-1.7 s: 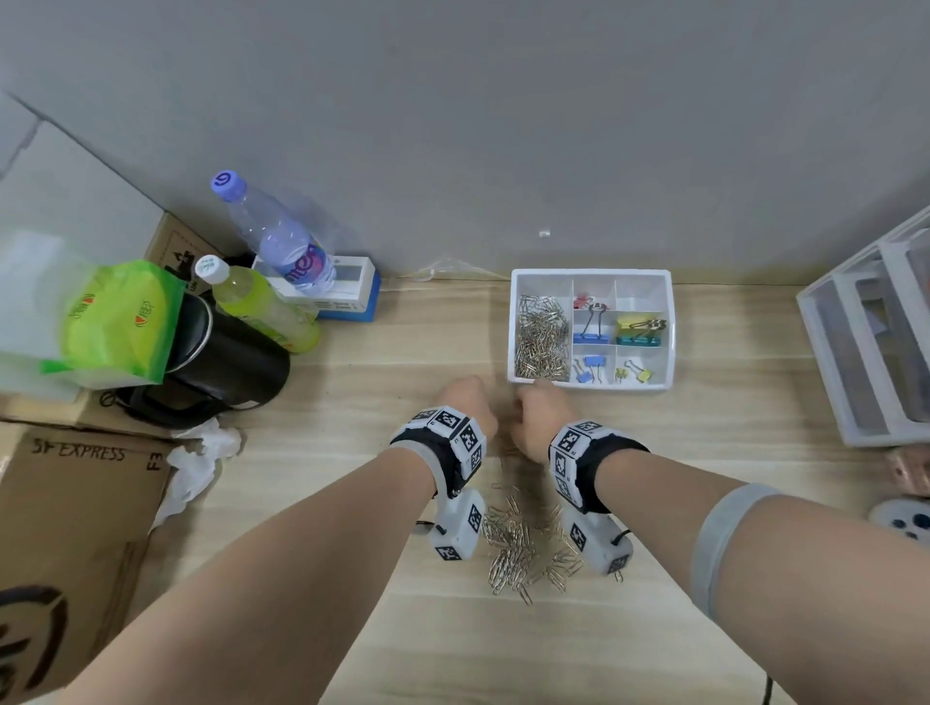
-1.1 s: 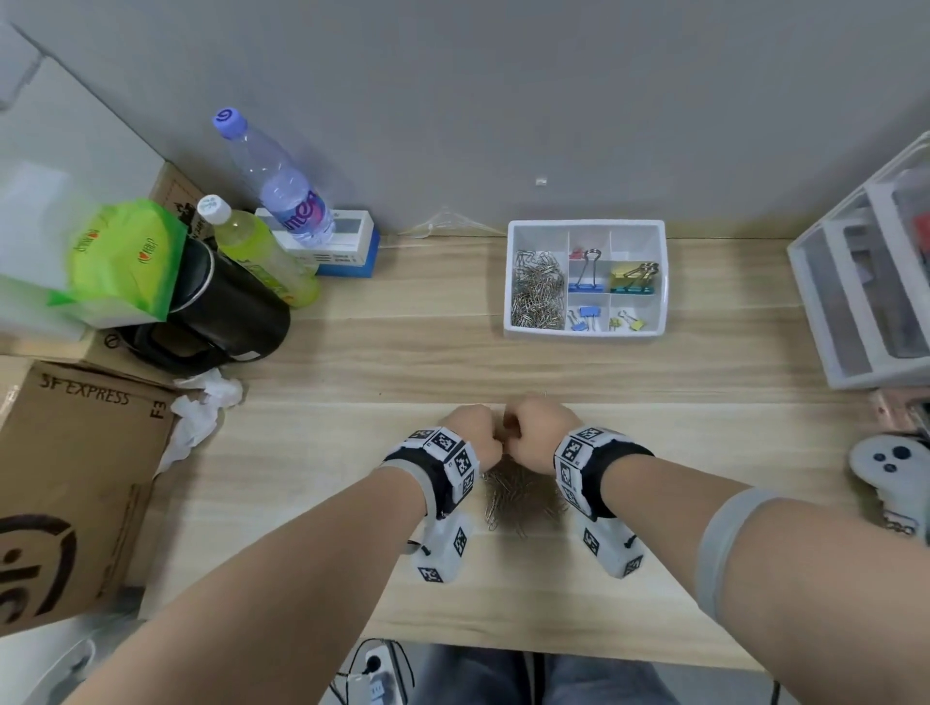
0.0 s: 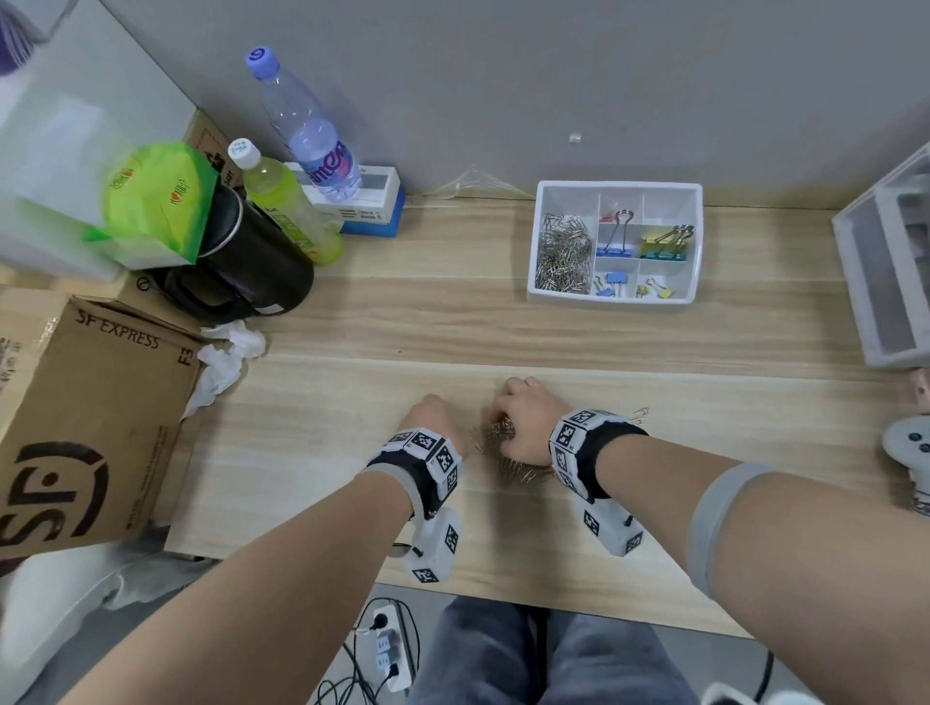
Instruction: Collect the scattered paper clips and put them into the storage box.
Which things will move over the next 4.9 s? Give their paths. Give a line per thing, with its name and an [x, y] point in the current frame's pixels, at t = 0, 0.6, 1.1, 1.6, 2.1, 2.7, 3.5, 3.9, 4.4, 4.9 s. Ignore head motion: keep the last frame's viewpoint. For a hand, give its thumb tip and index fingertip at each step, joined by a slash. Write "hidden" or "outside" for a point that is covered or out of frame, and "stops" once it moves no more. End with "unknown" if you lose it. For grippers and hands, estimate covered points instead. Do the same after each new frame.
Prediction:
pile of silver paper clips: [506, 439] [545, 445] [545, 445] [545, 445] [545, 445] [545, 446] [538, 448] [540, 441] [537, 430] [543, 412]
left hand: [447, 437]/[439, 419] [479, 445]/[466, 407] [504, 452]/[505, 424] [501, 463]/[501, 438] [495, 497]/[482, 458] [507, 484]/[488, 413] [523, 494]/[513, 425] [527, 456]/[522, 425] [525, 431]/[525, 430] [519, 416]/[524, 425]
right hand: [503, 445]/[491, 417] [601, 425]/[606, 385] [621, 417]/[604, 401] [631, 433]/[626, 429] [647, 474]/[625, 424] [593, 482]/[583, 401] [539, 508]/[532, 407] [541, 470]/[531, 418] [545, 442]/[533, 427] [547, 425]/[536, 416]

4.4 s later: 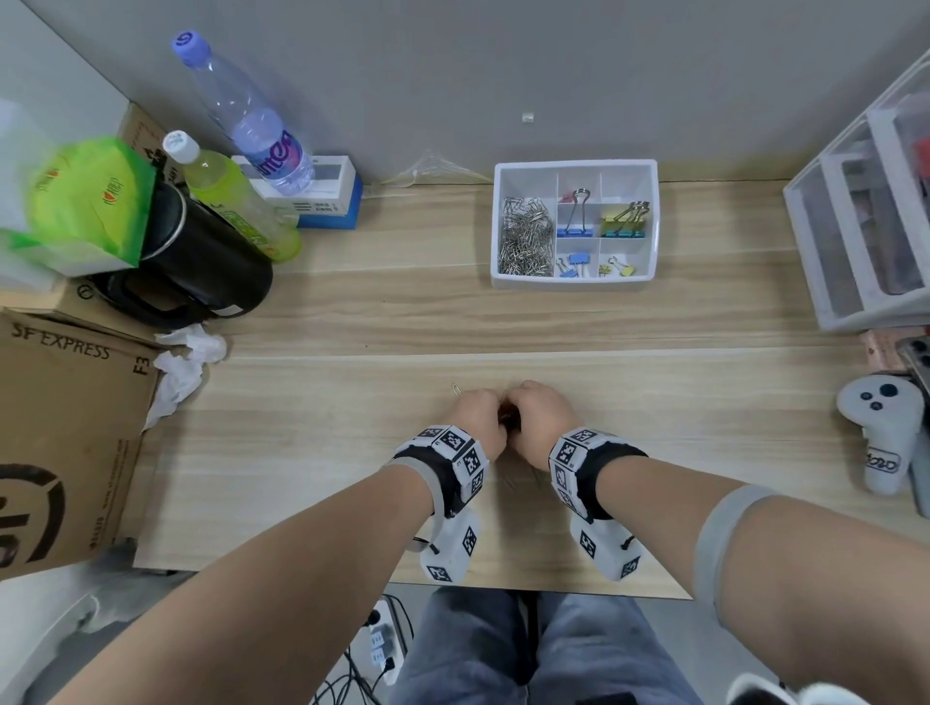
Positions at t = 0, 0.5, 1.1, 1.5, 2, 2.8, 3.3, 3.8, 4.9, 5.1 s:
pile of silver paper clips: [509, 416] [512, 397] [515, 316] [524, 215] [532, 227] [523, 441] [523, 441] [523, 441] [533, 439] [533, 438]
left hand: [496, 417]/[496, 417] [489, 403]/[493, 411] [497, 323]/[499, 331] [500, 223]/[507, 229] [509, 221]/[517, 226] [472, 284]/[472, 285] [462, 398]/[468, 390] [476, 433]/[469, 400] [506, 464]/[500, 417] [505, 458]/[500, 417]
right hand: [517, 426]/[504, 413] [517, 410]/[506, 402] [520, 326]/[511, 322] [532, 225]/[519, 225] [535, 229]/[520, 228] [531, 287]/[518, 281] [525, 409]/[495, 384] [575, 461]/[543, 395] [576, 457]/[568, 424] [570, 472]/[551, 401]

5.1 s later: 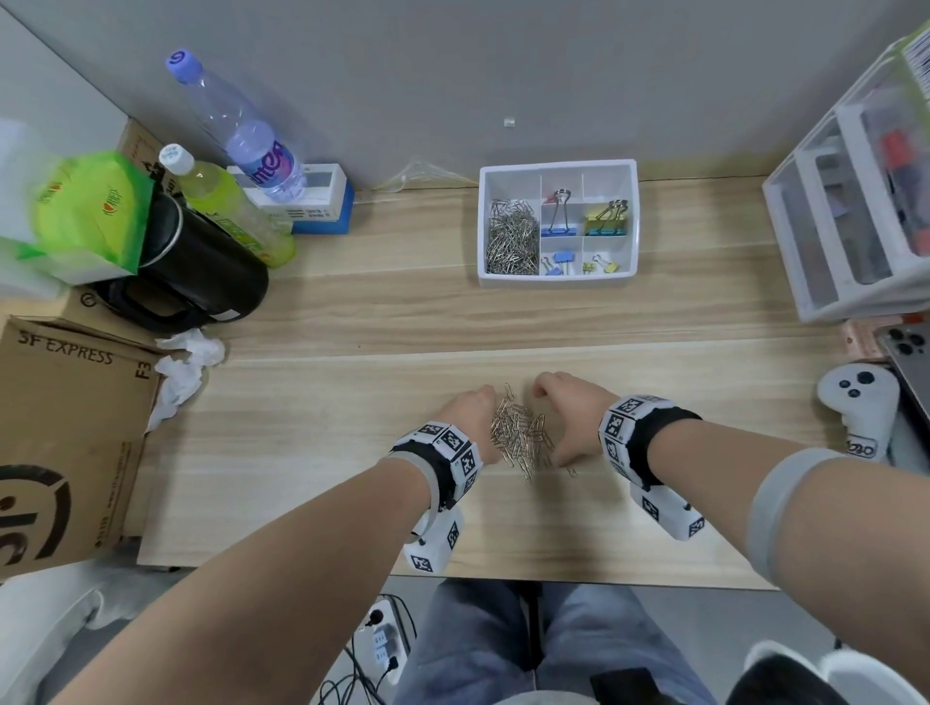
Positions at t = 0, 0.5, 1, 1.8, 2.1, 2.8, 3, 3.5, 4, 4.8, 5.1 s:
pile of silver paper clips: [520, 432] [521, 431] [514, 436] [510, 431] [513, 424] [508, 384] [510, 349] [497, 221] [498, 231] [516, 417] [516, 417]
left hand: [493, 452]/[489, 413] [507, 450]/[500, 433] [498, 452]/[493, 442] [491, 433]/[496, 436] [490, 430]/[501, 443] [490, 397]/[496, 403] [489, 367]/[493, 378] [482, 249]/[492, 254] [482, 246]/[487, 255] [484, 371]/[489, 359] [500, 410]/[505, 388]
right hand: [557, 464]/[538, 396] [528, 458]/[511, 405] [520, 485]/[502, 405] [503, 454]/[500, 420] [514, 436]/[505, 424] [508, 402]/[493, 394] [508, 370]/[495, 366] [506, 248]/[494, 241] [511, 244]/[496, 246] [537, 353]/[521, 346] [554, 408]/[535, 395]

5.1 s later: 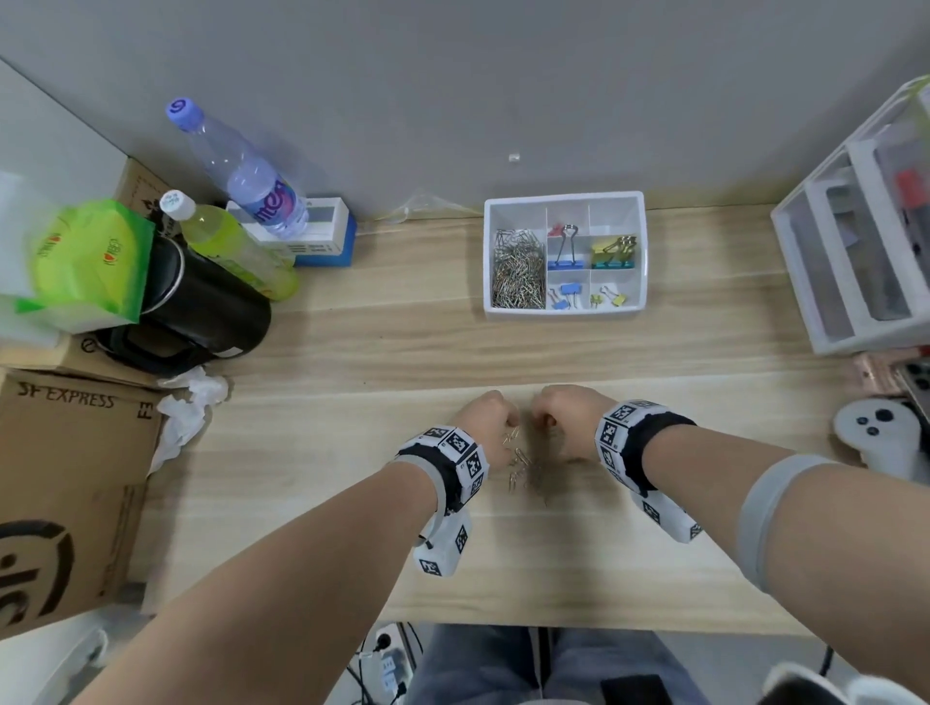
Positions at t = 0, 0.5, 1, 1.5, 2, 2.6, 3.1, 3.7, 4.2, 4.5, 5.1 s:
pile of silver paper clips: [529, 459] [526, 473] [524, 468] [519, 478] [518, 470] [513, 469] [510, 462] [511, 430] [515, 299] [512, 261] [512, 457]
left hand: [510, 449]/[514, 424] [494, 478]/[492, 448] [505, 476]/[514, 477] [513, 489]/[505, 477] [502, 485]/[508, 477] [495, 474]/[503, 475] [493, 467]/[501, 460] [495, 439]/[501, 429] [497, 315]/[505, 314] [497, 282]/[508, 279] [480, 354]/[489, 352]
right hand: [565, 447]/[545, 433] [556, 480]/[540, 440] [535, 477]/[524, 461] [520, 503]/[511, 462] [517, 482]/[512, 463] [513, 478]/[508, 467] [517, 467]/[503, 460] [510, 440]/[499, 434] [513, 313]/[503, 308] [519, 275]/[500, 273] [513, 330]/[500, 320]

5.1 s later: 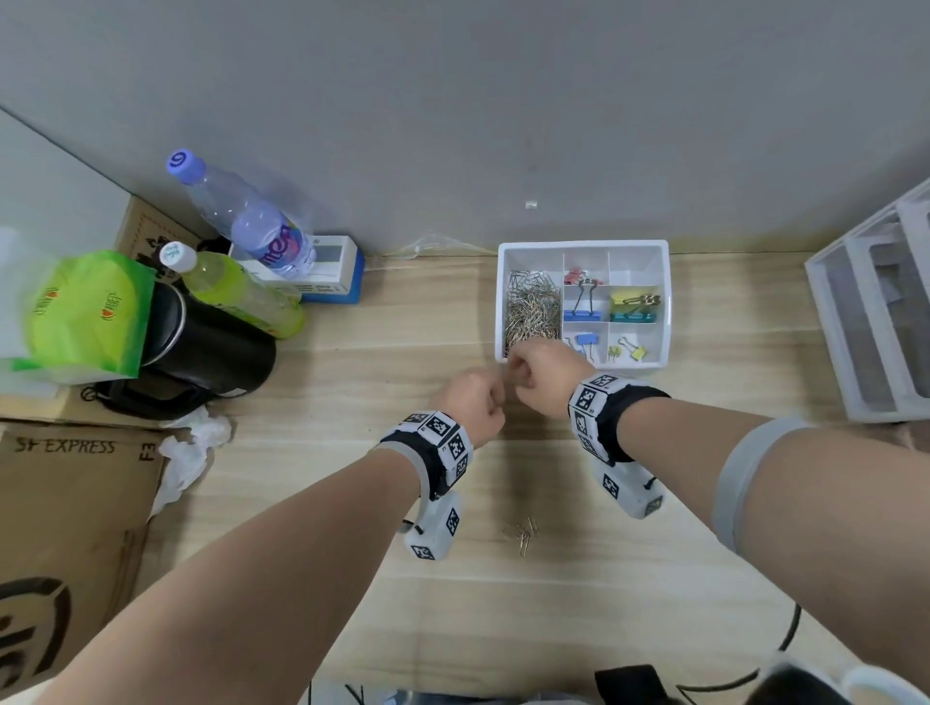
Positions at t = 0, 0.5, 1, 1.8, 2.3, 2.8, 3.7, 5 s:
pile of silver paper clips: [526, 535] [526, 535] [517, 530] [510, 530] [505, 514] hidden hidden [525, 315]
left hand: [490, 411]/[500, 409] [491, 523]/[502, 508] [500, 530]/[510, 529] [491, 529]/[506, 534] [490, 526]/[500, 528] [490, 516]/[498, 514] [487, 516]/[494, 507] [497, 365]/[496, 332]
right hand: [526, 386]/[513, 373] [540, 552]/[545, 511] [525, 534]/[524, 521] [530, 525]/[515, 526] [522, 524]/[503, 481] [520, 517]/[500, 476] [517, 522]/[497, 488] [538, 332]/[519, 316]

